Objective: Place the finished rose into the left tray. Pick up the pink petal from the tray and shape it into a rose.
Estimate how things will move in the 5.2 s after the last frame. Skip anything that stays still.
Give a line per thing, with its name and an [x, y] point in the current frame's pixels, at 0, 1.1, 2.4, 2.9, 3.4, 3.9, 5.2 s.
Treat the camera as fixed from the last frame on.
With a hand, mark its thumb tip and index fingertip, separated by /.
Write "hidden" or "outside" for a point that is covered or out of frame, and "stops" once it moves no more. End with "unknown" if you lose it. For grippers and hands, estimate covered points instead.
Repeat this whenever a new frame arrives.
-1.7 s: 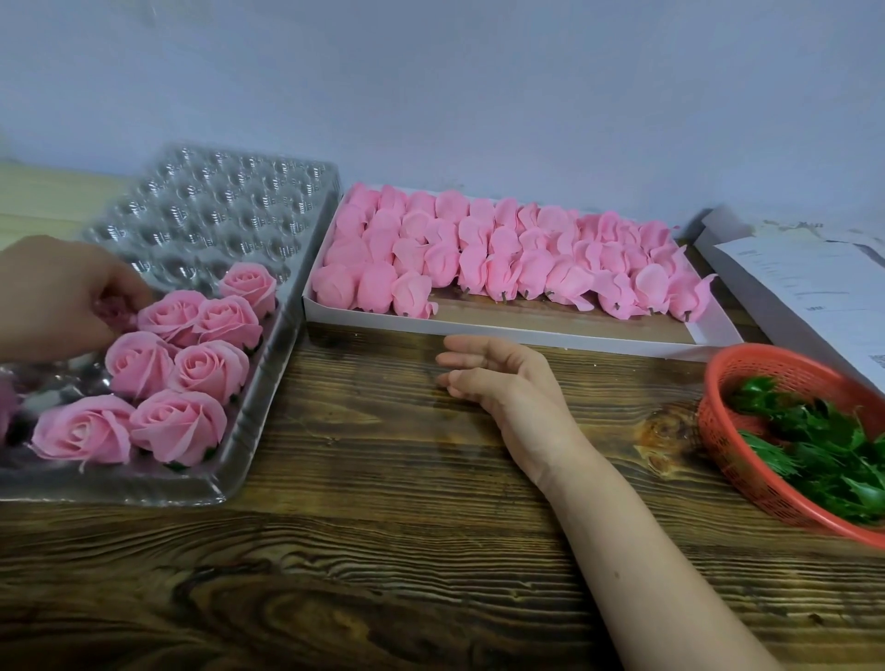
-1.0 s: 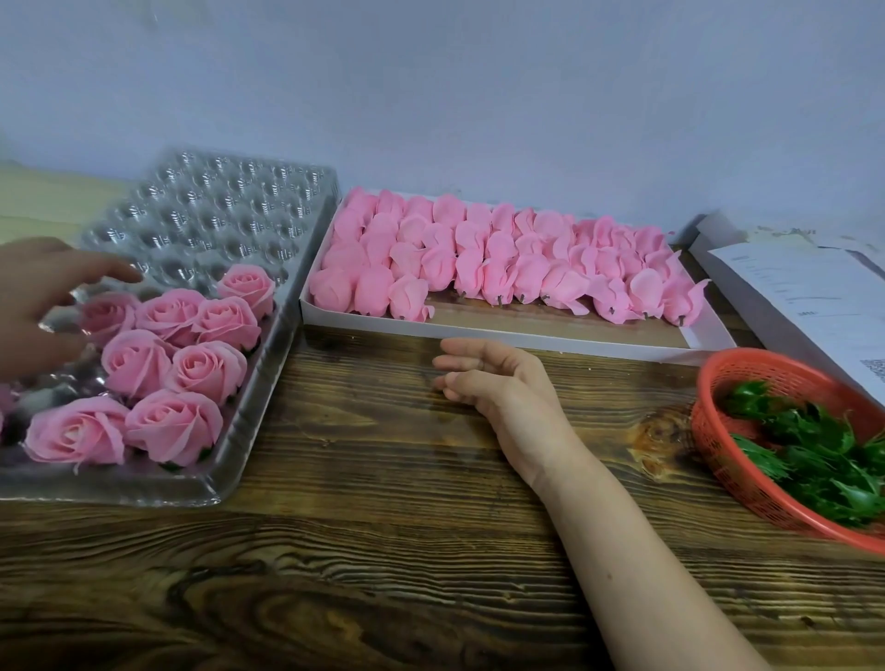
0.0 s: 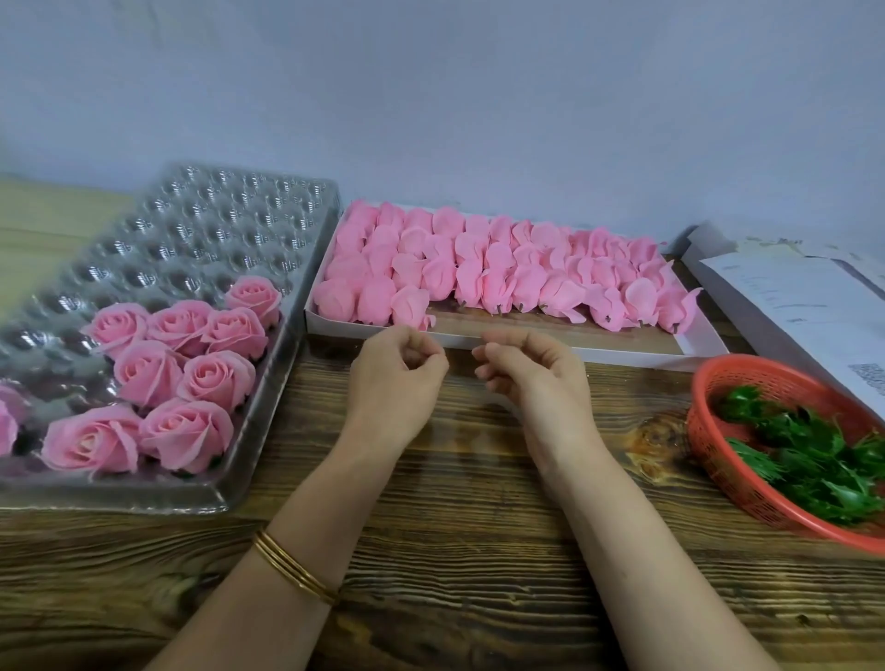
pink rose bud: [411, 307] [410, 310] [432, 308] [431, 285] [439, 334] [451, 356] [445, 367]
left hand: [442, 355]/[445, 351] [441, 359]/[446, 355] [429, 352]/[438, 348] [445, 337]/[449, 330] [471, 382]/[482, 356] [488, 412]/[492, 398] [499, 390]/[502, 366]
right hand: [483, 353]/[479, 341] [399, 292]/[424, 303] [429, 308]/[445, 301] [434, 286]/[457, 300] [442, 354]/[445, 339] [452, 379]/[452, 356] [456, 353]/[453, 360]

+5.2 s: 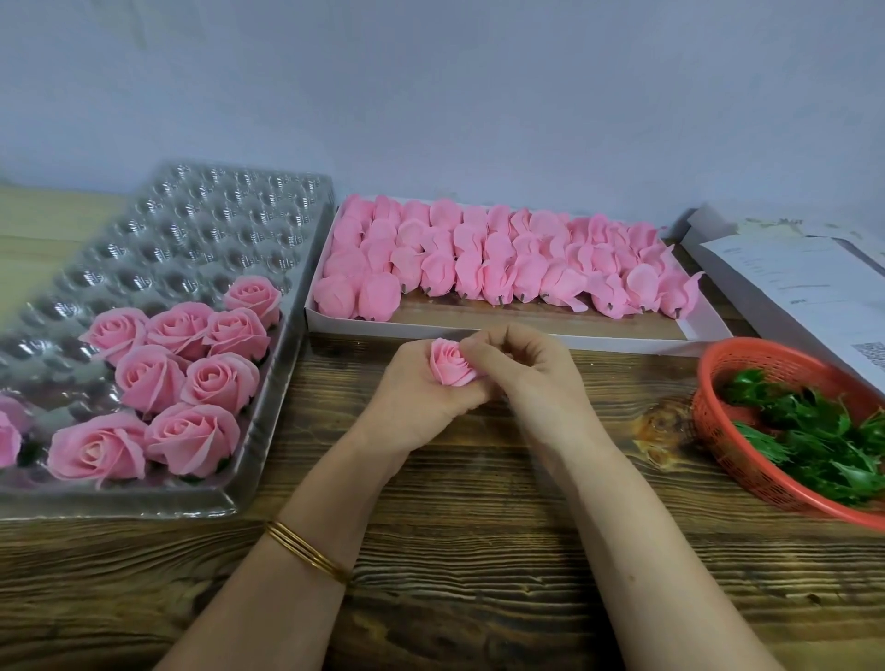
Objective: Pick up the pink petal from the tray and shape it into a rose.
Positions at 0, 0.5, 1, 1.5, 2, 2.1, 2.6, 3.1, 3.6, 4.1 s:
pink rose bud: [451, 361] [425, 340] [427, 338] [421, 337] [420, 338] [418, 338] [421, 339] [435, 351] [435, 356] [430, 347]
left hand: [504, 382]/[507, 358] [478, 342]/[469, 351] [479, 343]/[462, 356] [490, 345]/[470, 357] [486, 351]/[476, 359] [485, 348]/[469, 365] [487, 342]/[478, 359] [483, 359]/[472, 355] [490, 354]/[466, 358] [480, 338]/[463, 358]
right hand: [460, 347]/[458, 354] [469, 388]/[459, 355] [413, 390]/[440, 374] [416, 395]/[421, 371] [422, 395]/[421, 385] [416, 396]/[416, 369] [423, 394]/[429, 377] [459, 337]/[432, 342] [443, 349]/[442, 366] [465, 332]/[437, 351]

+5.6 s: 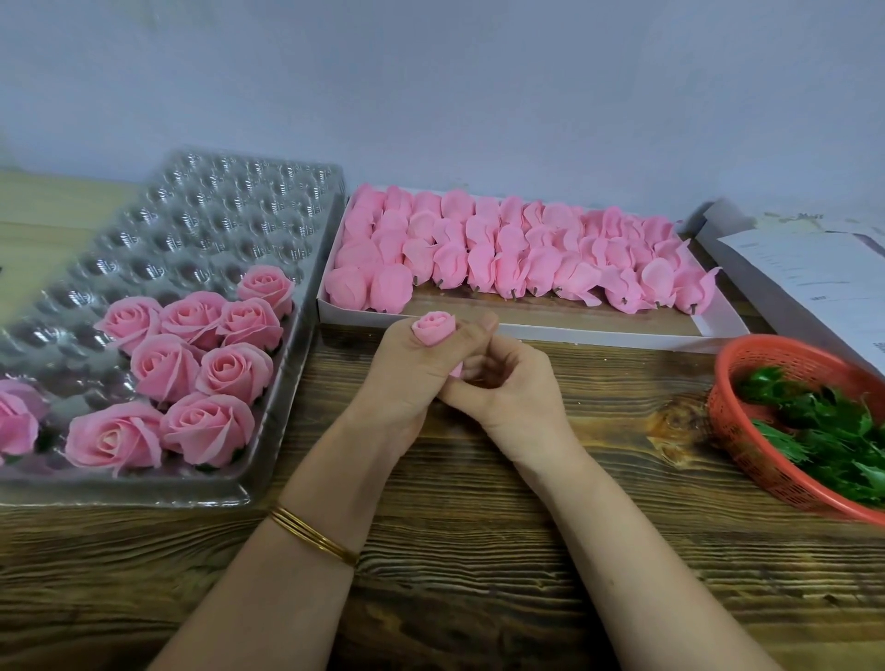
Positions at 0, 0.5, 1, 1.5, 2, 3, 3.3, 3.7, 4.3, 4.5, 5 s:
pink rose bud: [434, 328] [438, 329] [434, 329] [436, 325] [435, 327] [435, 327] [441, 327] [442, 328] [460, 353] [461, 354] [446, 333]
left hand: [499, 323]/[493, 343] [504, 336]/[491, 355] [505, 340]/[470, 360] [501, 328]/[476, 349] [495, 338]/[489, 334] [499, 333]/[498, 337] [492, 335]/[498, 345] [491, 325]/[501, 340] [510, 356]/[531, 351] [505, 353]/[517, 363] [491, 324]/[499, 347]
right hand: [430, 383]/[442, 359] [436, 379]/[425, 372] [431, 387]/[430, 341] [433, 374]/[429, 369] [431, 381]/[432, 355] [432, 382]/[428, 371] [437, 380]/[432, 376] [432, 387]/[428, 364] [467, 334]/[464, 330] [462, 340]/[461, 333] [485, 334]/[459, 335]

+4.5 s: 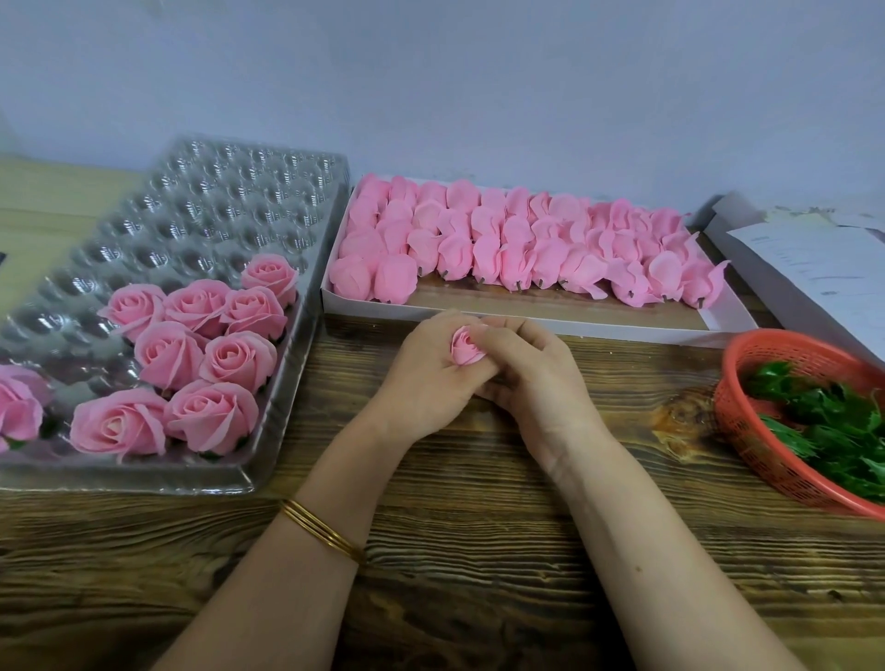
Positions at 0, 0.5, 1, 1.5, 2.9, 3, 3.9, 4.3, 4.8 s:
pink rose bud: [466, 344] [451, 323] [442, 318] [460, 327] [451, 323] [451, 322] [440, 319] stops
left hand: [510, 344]/[523, 354] [496, 315]/[505, 338] [494, 307]/[481, 333] [458, 348]/[488, 323] [482, 312]/[505, 327] [482, 313]/[507, 326] [479, 303]/[484, 326] [488, 309]/[495, 341] [481, 311]/[491, 333]
right hand: [467, 331]/[466, 324] [491, 325]/[464, 326] [439, 369]/[447, 342] [445, 362]/[446, 353] [436, 367]/[438, 357] [434, 362]/[445, 357] [433, 363]/[446, 350] [435, 367]/[440, 369] [493, 323]/[496, 334]

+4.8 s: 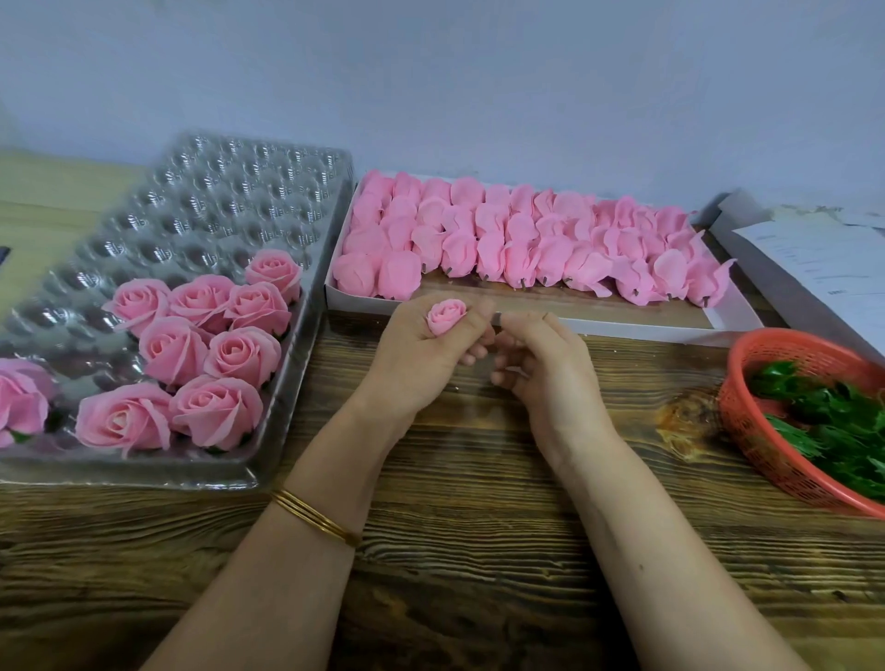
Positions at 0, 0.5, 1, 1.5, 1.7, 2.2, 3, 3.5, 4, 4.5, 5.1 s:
pink rose bud: [445, 317] [467, 338] [463, 341] [461, 337] [458, 327] [426, 310] [440, 313] [441, 315] [446, 319] [430, 310] [440, 310]
left hand: [486, 308]/[496, 330] [502, 339]/[525, 333] [517, 341]/[509, 352] [517, 328]/[513, 347] [506, 315]/[500, 340] [476, 284]/[473, 315] [495, 290]/[488, 327] [505, 316]/[488, 334] [510, 337]/[513, 314] [489, 304]/[490, 328] [504, 316]/[497, 333]
right hand: [498, 320]/[501, 331] [476, 321]/[472, 316] [465, 333]/[465, 325] [473, 317]/[464, 324] [509, 311]/[480, 317] [439, 369]/[462, 326] [438, 359]/[435, 333] [450, 365]/[432, 325] [458, 363]/[439, 342] [442, 371]/[444, 343] [439, 364]/[447, 361]

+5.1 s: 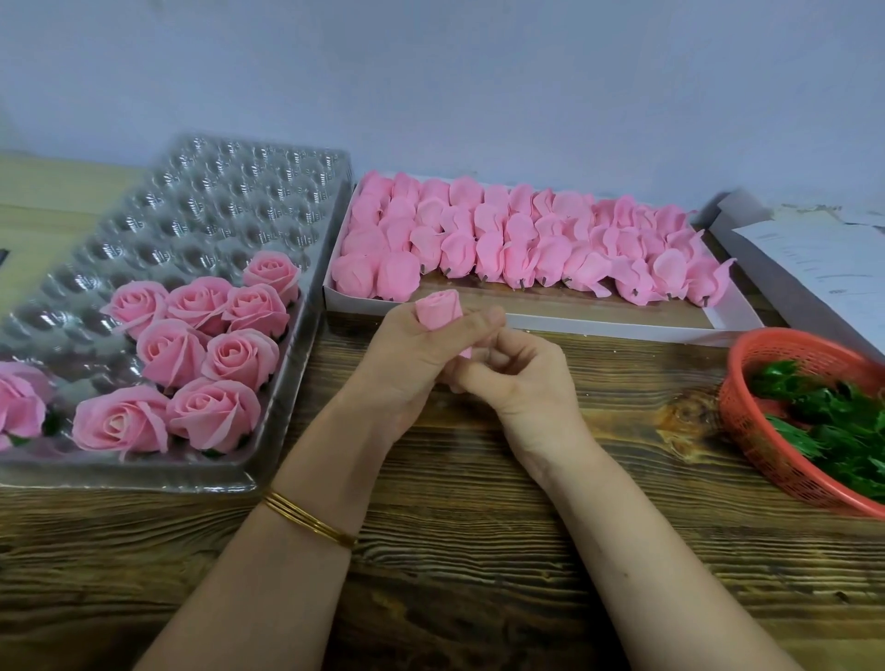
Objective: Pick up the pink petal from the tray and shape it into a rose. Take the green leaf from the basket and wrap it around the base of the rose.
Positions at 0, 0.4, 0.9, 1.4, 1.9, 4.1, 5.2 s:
pink rose bud: [438, 311] [445, 307] [469, 339] [466, 342] [467, 345] [448, 323] [442, 316]
left hand: [502, 317]/[496, 334] [508, 321]/[509, 335] [506, 346]/[505, 347] [513, 351]/[505, 361] [513, 351]/[508, 367] [494, 320]/[481, 352] [490, 311]/[480, 350]
right hand: [437, 366]/[446, 363] [452, 353]/[448, 350] [479, 321]/[456, 325] [468, 329]/[451, 338] [460, 329]/[451, 344] [714, 400]/[750, 379] [649, 325]/[647, 299]

